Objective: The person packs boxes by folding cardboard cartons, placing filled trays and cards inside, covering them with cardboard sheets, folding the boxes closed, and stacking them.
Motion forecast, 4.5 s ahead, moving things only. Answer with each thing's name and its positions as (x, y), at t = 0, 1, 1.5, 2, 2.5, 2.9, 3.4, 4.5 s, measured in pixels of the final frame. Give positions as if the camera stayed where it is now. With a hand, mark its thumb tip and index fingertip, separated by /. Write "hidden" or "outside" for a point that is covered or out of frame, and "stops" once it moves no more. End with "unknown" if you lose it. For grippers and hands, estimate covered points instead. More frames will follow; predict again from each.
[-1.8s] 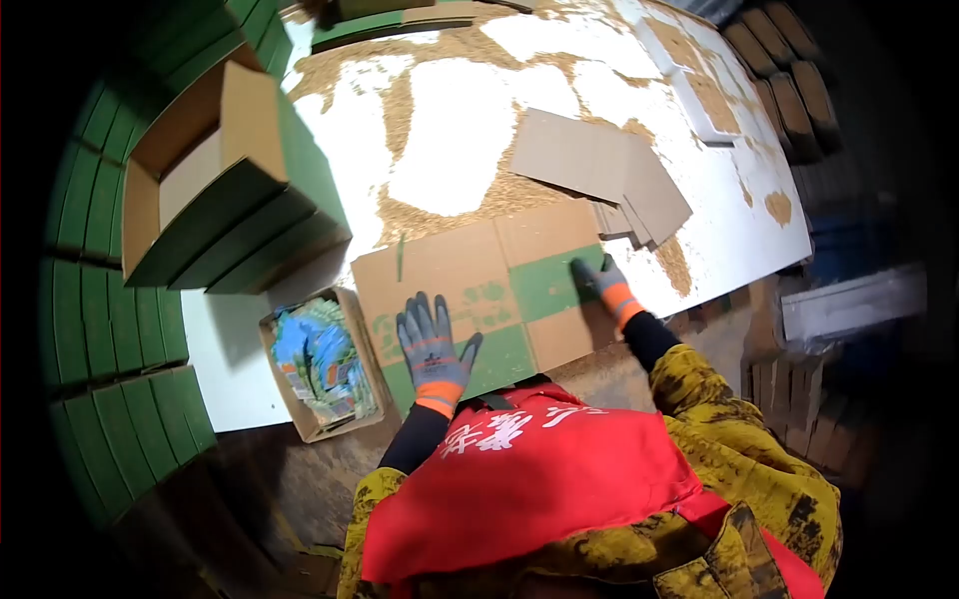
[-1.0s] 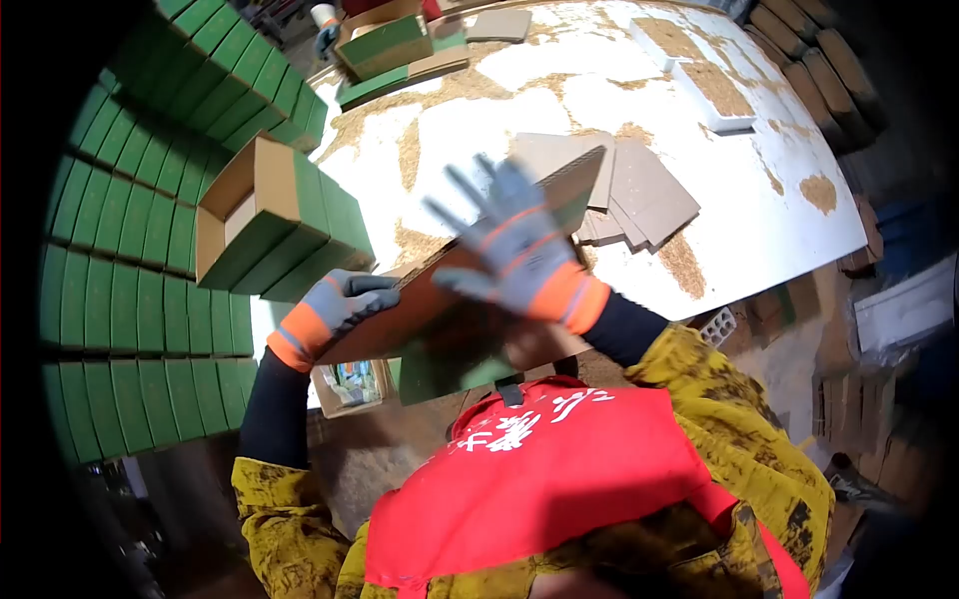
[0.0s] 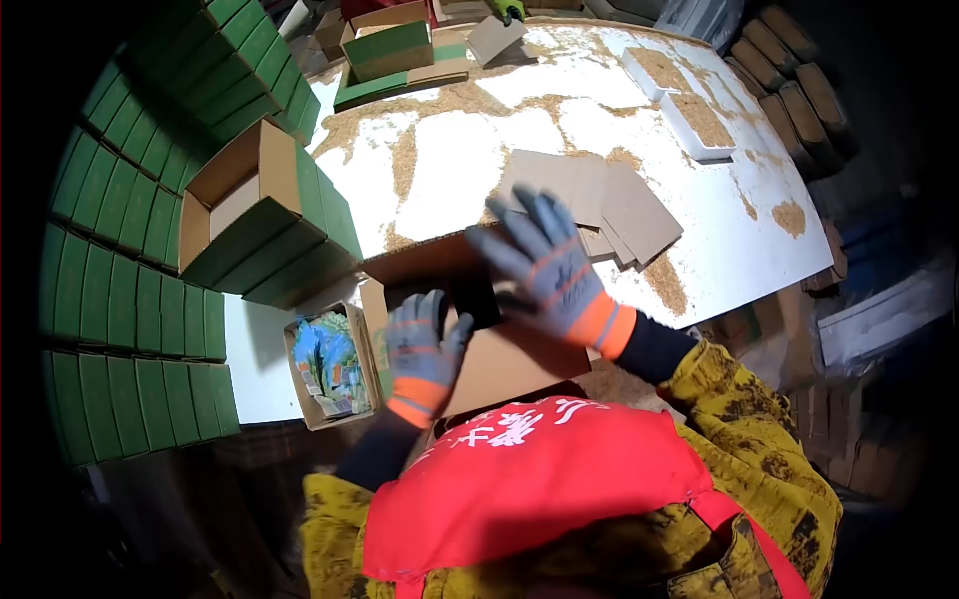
green and brown cardboard carton: (477, 322) (451, 330) (466, 314) (458, 324) (435, 320) (435, 321) (507, 390) (463, 326)
white foam tray of sawdust: (698, 123) (698, 123) (700, 124) (714, 208) (714, 287) (663, 261) (475, 319) (466, 322)
brown cardboard sheet: (637, 210) (637, 210) (637, 210) (637, 210) (637, 210) (637, 210) (637, 210) (615, 202)
left hand: (465, 326)/(435, 291) (349, 325)/(329, 316) (389, 301)/(362, 287) (385, 300)/(362, 297) (364, 306)/(361, 310) (358, 318)/(347, 305) (360, 322)/(365, 303) (313, 387)/(307, 386)
right hand: (506, 286)/(484, 225) (560, 367)/(538, 345) (698, 148)/(712, 144) (713, 253)/(721, 249) (727, 316)/(732, 319) (719, 293)/(702, 279) (532, 289)/(544, 237) (579, 216)/(590, 194)

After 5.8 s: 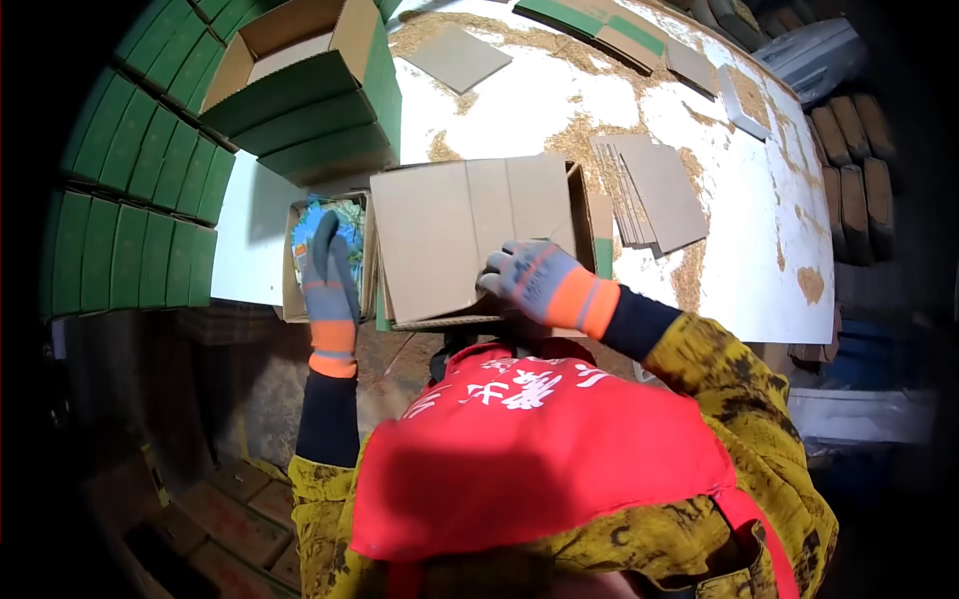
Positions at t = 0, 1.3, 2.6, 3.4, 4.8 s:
green and brown cardboard carton: (479, 255) (516, 6) (275, 37) stops
green and brown cardboard carton: (599, 252) (599, 252) (534, 218) (731, 301) (534, 310)
brown cardboard sheet: (472, 237) (553, 48) hidden hidden hidden
left hand: (348, 244)/(342, 216) (203, 151)/(206, 138) (468, 264)/(444, 218) (476, 241)/(472, 231) (451, 232)/(434, 200)
right hand: (511, 286)/(496, 277) (598, 46)/(563, 37) (597, 239)/(616, 236) (591, 296)/(600, 235) (635, 257)/(640, 236)

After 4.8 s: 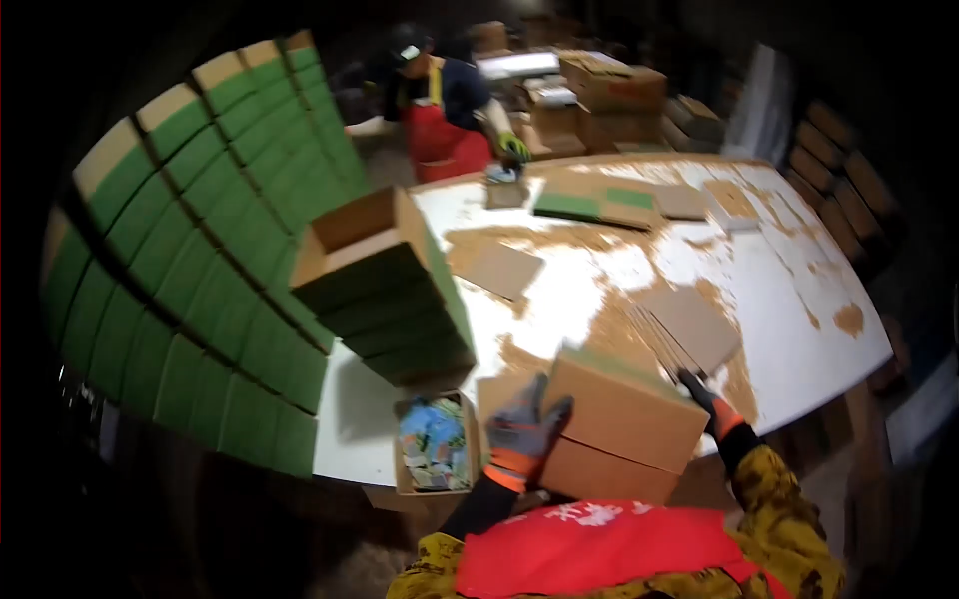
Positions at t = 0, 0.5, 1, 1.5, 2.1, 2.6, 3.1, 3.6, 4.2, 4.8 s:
green and brown cardboard carton: (617, 427) (575, 413) (571, 413) (576, 423) (555, 426) (573, 413) (606, 412) (620, 463) (636, 389) (636, 389)
white foam tray of sawdust: (731, 204) (731, 204) (731, 204) (732, 202) (771, 285) (791, 391) (766, 365) (632, 394) (606, 410) (616, 400)
brown cardboard sheet: (694, 326) (694, 326) (694, 326) (694, 326) (694, 326) (694, 326) (694, 326) (694, 326) (694, 326) (634, 286)
left hand: (550, 398)/(532, 381) (482, 418)/(478, 408) (487, 425)/(477, 419) (496, 417)/(473, 418) (475, 430)/(456, 423) (478, 403)/(473, 400) (533, 406)/(531, 398) (543, 405)/(539, 398) (423, 454)/(413, 459) (420, 440)/(417, 441)
right hand: (683, 381)/(683, 366) (642, 462)/(634, 452) (742, 277)/(743, 276) (730, 225)/(737, 211) (779, 327)/(783, 312) (803, 432)/(812, 425) (800, 414)/(797, 397) (692, 382)/(685, 352) (660, 397)/(662, 393) (665, 308)/(657, 272)

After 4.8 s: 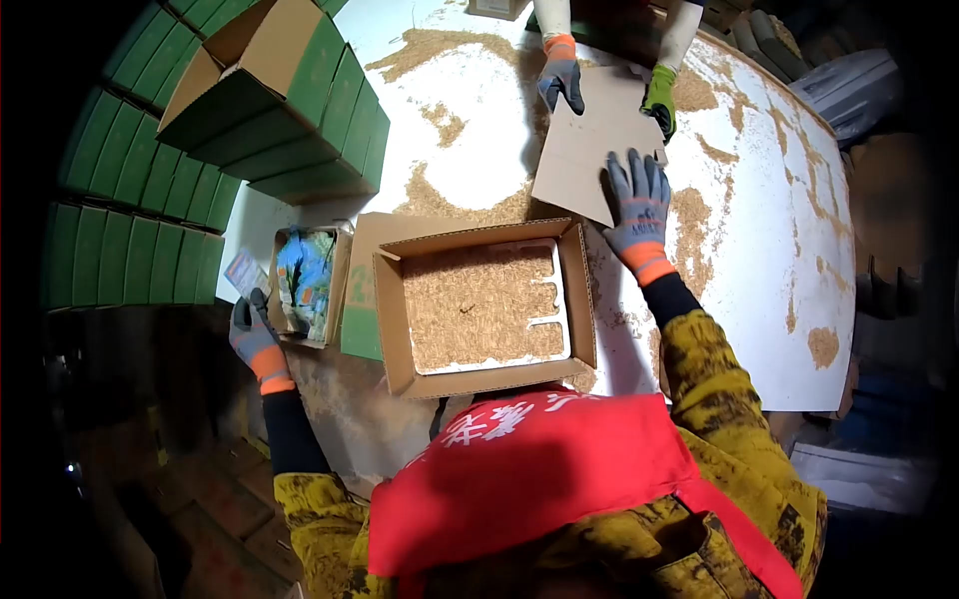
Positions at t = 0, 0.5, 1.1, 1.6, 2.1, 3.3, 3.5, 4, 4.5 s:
green and brown cardboard carton: (247, 82) (247, 82) (247, 82) (247, 82) (247, 82) (247, 82) (247, 82) (297, 93) hidden
green and brown cardboard carton: (482, 307) (482, 307) (479, 312) (487, 305) (492, 201) (234, 40) (234, 40) (226, 50) hidden
brown cardboard sheet: (596, 157) (534, 235) (487, 300) (496, 297) (547, 218) hidden hidden hidden hidden
stack of green boxes: (312, 145) (312, 145) (312, 145) (312, 145) (312, 145) (312, 145) (312, 145) (334, 120) (282, 87)
left hand: (257, 298)/(258, 296) (397, 328)/(364, 289) (393, 315)/(373, 285) (441, 322)/(419, 293) (325, 243)/(323, 211) (201, 160)/(203, 147) (230, 220)/(235, 210) (225, 277)/(228, 273) (227, 339)/(229, 332)
right hand: (609, 213)/(616, 161) (612, 282)/(625, 235) (522, 341)/(498, 306) (538, 307)/(556, 272) (588, 221)/(567, 208) (306, 114)/(325, 91) (323, 181)/(370, 136) (302, 170)/(353, 145) (334, 123)/(339, 121)

